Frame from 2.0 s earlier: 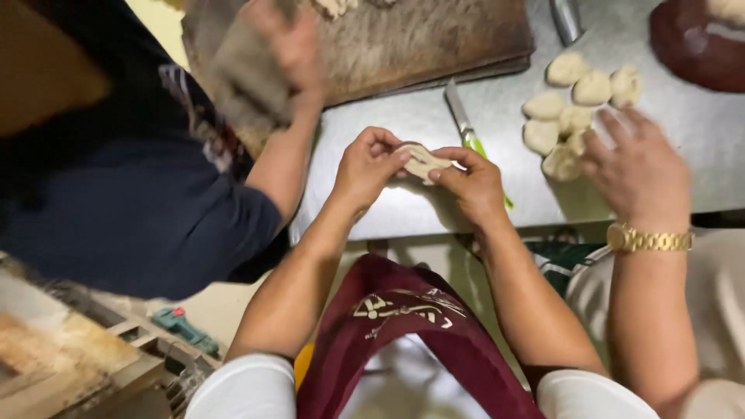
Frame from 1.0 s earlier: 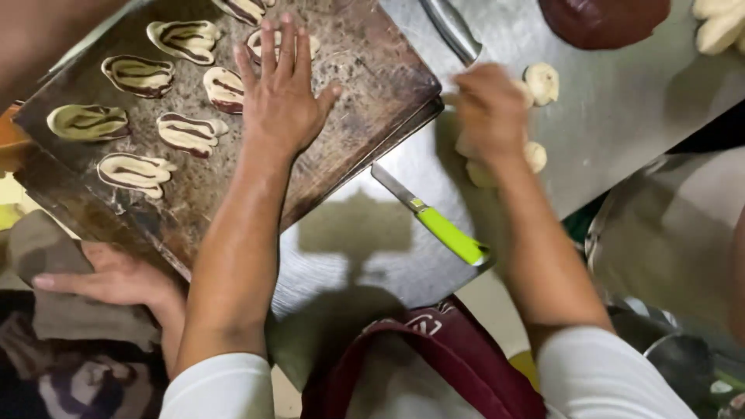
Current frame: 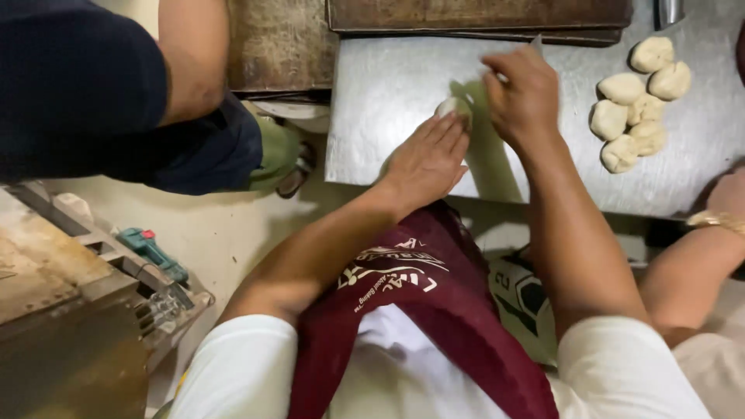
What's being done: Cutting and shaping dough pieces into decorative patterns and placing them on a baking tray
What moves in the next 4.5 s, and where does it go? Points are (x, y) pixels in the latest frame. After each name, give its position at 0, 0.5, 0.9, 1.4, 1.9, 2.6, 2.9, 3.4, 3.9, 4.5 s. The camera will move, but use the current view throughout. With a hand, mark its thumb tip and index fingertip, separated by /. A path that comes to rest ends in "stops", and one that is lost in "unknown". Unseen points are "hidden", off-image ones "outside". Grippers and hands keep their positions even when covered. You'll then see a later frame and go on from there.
green-handled knife: (537, 47) (537, 47) (575, 137) (454, 161) (480, 186) (530, 132) (523, 92) (507, 108) stops
filled dough piece: (454, 112) (455, 102) (460, 118) (452, 115) (454, 121) (459, 86) (464, 85) (452, 106) (456, 108) (450, 132)
left hand: (468, 163)/(469, 129) (472, 188)/(474, 122) (441, 163)/(447, 108) (432, 173)/(439, 138) (444, 168)/(440, 139) (447, 39)/(440, 47) (453, 143)/(434, 104) (444, 149)/(427, 137) (440, 172)/(416, 142) (440, 126)/(443, 113)
right hand: (486, 72)/(479, 61) (492, 69)/(492, 47) (526, 171)/(537, 114) (446, 182)/(452, 124) (468, 212)/(480, 152) (523, 157)/(511, 115) (485, 131)/(490, 108) (457, 151)/(453, 140) (457, 70)/(451, 63) (479, 123)/(472, 103)

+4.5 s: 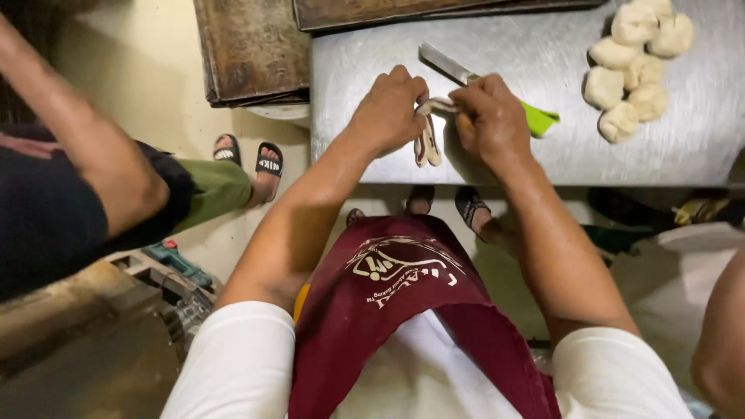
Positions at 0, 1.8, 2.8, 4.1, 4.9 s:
filled dough piece: (428, 126) outside outside hidden hidden
filled dough piece: hidden hidden hidden (621, 37) (411, 130)
right hand: (463, 110)/(453, 92) outside (496, 346)/(489, 337) (630, 33)/(622, 27) (429, 122)/(420, 120)

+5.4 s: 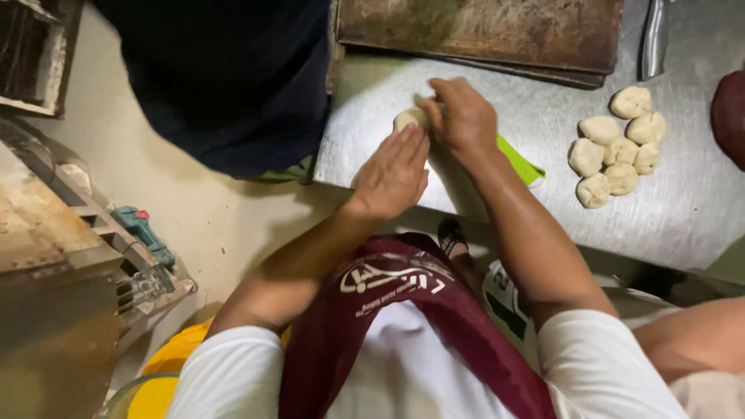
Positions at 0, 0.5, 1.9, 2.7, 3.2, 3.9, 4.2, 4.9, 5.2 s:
green-handled knife: (508, 151) hidden (430, 200) (481, 144) (495, 139) stops
filled dough piece: (410, 121) (401, 115) (402, 127) (405, 99) (402, 101) (396, 119) (399, 127) (422, 163) (429, 134)
left hand: (429, 171)/(429, 140) (431, 181)/(427, 135) (397, 167)/(391, 142) (399, 43)/(396, 63) (386, 139)/(379, 124) (389, 170)/(380, 138) (394, 134)/(373, 104) (418, 156)/(428, 135) (422, 130)/(425, 110)
right hand: (421, 101)/(429, 85) (378, 91)/(374, 50) (425, 225)/(427, 172) (487, 173)/(473, 128) (424, 132)/(426, 129) (412, 134)/(416, 136) (412, 90)/(407, 83) (443, 166)/(442, 150) (442, 148)/(445, 126)

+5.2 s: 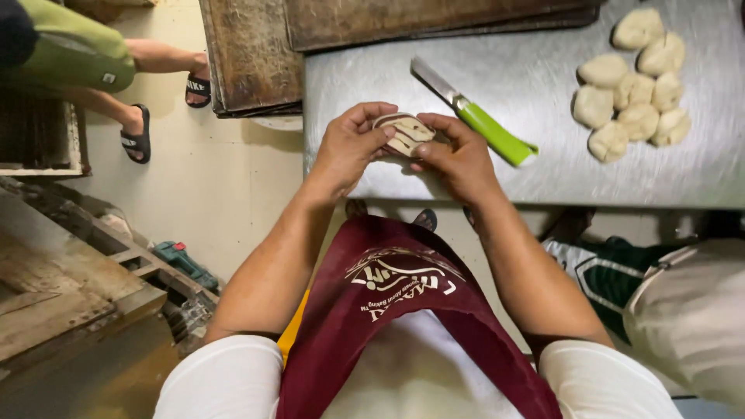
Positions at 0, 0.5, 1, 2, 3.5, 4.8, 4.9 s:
green-handled knife: (473, 114) (473, 114) (473, 114) (473, 114) (399, 173) (495, 106) (495, 106)
filled dough piece: (404, 134) outside outside hidden hidden hidden hidden
filled dough piece: hidden hidden (463, 30) (375, 123) (382, 125) (377, 102) (373, 92)
left hand: (395, 132)/(394, 109) outside (361, 16)/outside (407, 171)/(399, 142) (376, 176)/(375, 145) (382, 154)/(365, 124) (368, 141)/(359, 119)
right hand: (420, 146)/(420, 120) (363, 17)/outside (454, 42)/(458, 17) (394, 109)/(389, 89) (387, 196)/(381, 141) (403, 143)/(408, 123) (400, 129)/(403, 121)

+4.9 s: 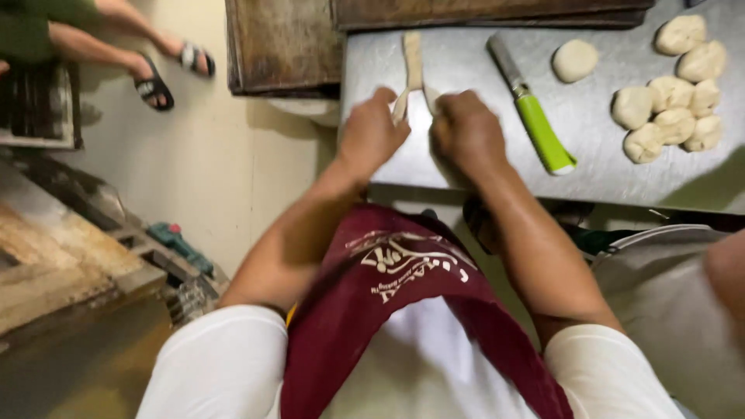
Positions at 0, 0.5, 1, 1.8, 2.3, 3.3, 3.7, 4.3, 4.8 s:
green-handled knife: (531, 108) (531, 108) (531, 108) (531, 108) (531, 108) (531, 108) (531, 108) (535, 140) (437, 172)
filled dough piece: (414, 81) (406, 109) (418, 125) (458, 108) outside hidden hidden hidden hidden
filled dough piece: (575, 61) (575, 61) (575, 61) (575, 61) (575, 61) (418, 117) (408, 116) (428, 122) (421, 119)
left hand: (405, 132)/(396, 108) (410, 165)/(394, 150) (421, 122)/(419, 106) (434, 105)/(425, 85) outside (442, 158)/(442, 122) (443, 175)/(441, 129) (445, 162)/(430, 108) (409, 168)/(413, 136)
right hand: (438, 122)/(441, 113) (428, 153)/(426, 150) (446, 133)/(445, 121) (465, 126)/(476, 106) outside (429, 97)/(427, 71) (364, 92)/(358, 65) (521, 151)/(533, 96) (425, 172)/(422, 130)

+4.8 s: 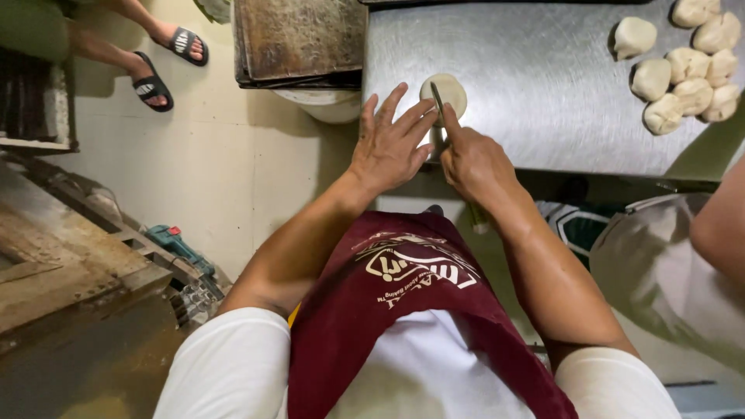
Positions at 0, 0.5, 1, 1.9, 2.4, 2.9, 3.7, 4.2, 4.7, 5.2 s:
green-handled knife: (456, 154) (483, 171) (515, 172) (527, 66) stops
filled dough piece: (442, 99) (438, 103) (454, 90) (436, 89) (432, 98) (451, 118) (508, 42) outside hidden hidden
filled dough piece: (634, 37) (634, 37) (634, 37) (634, 37) (634, 37) (634, 37) (634, 37) (634, 37) (595, 52) hidden
left hand: (429, 150)/(435, 116) (438, 142)/(427, 119) (443, 68)/(436, 93) (429, 135)/(419, 128) (450, 165)/(426, 160) (450, 113)/(439, 104) (497, 24)/(490, 6) outside (522, 32)/outside (500, 133)/(496, 119)
right hand: (449, 151)/(445, 109) (474, 178)/(470, 133) (513, 166)/(502, 123) (458, 121)/(457, 113) (447, 83)/(451, 82) (466, 118)/(470, 107) (529, 56)/(535, 37) outside (589, 48)/(603, 36) (440, 83)/(444, 66)

